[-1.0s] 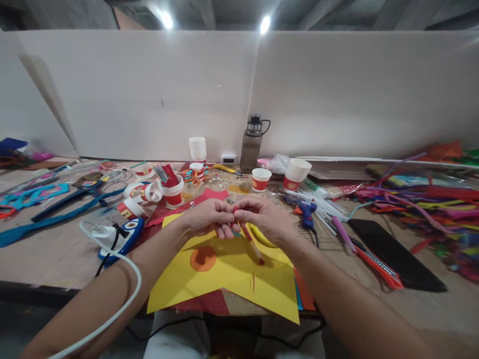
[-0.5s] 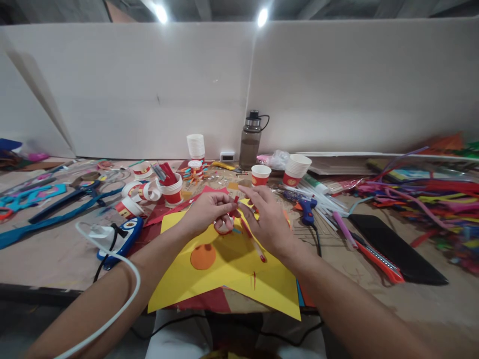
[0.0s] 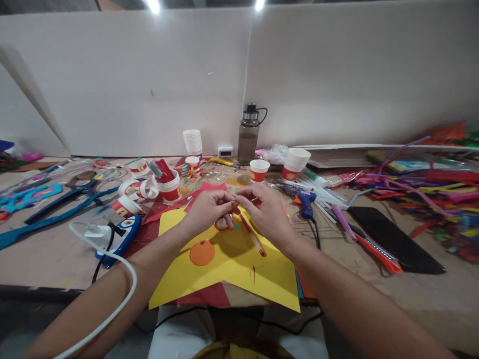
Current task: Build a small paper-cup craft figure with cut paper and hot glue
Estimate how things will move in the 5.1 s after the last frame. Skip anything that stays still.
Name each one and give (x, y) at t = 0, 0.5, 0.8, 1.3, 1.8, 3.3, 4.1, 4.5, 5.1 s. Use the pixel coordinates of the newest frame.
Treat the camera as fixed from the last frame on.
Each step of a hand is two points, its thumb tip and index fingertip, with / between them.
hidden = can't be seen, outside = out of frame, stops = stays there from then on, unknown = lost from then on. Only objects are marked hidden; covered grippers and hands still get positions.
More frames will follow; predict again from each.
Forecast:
small red paper piece: (235, 202) (239, 203) (237, 204) (235, 206) (234, 206) (234, 203) (235, 203) (242, 259) (238, 271)
short red and white paper cup: (259, 171) (259, 171) (259, 171) (259, 171) (259, 171) (259, 171) (260, 169) (210, 189) (192, 182)
left hand: (241, 202)/(237, 209) (239, 202)/(239, 200) (241, 203)/(240, 202) (238, 210)/(234, 214) (238, 212)/(232, 217) (235, 205)/(231, 209) (236, 205)/(232, 210) (242, 262)/(242, 260) (234, 273)/(237, 271)
right hand: (239, 198)/(237, 197) (244, 193)/(243, 199) (239, 199)/(238, 203) (233, 204)/(230, 200) (233, 207)/(232, 206) (290, 205)/(290, 192) (266, 173)/(266, 175) (226, 193)/(221, 193) (200, 185)/(201, 186)

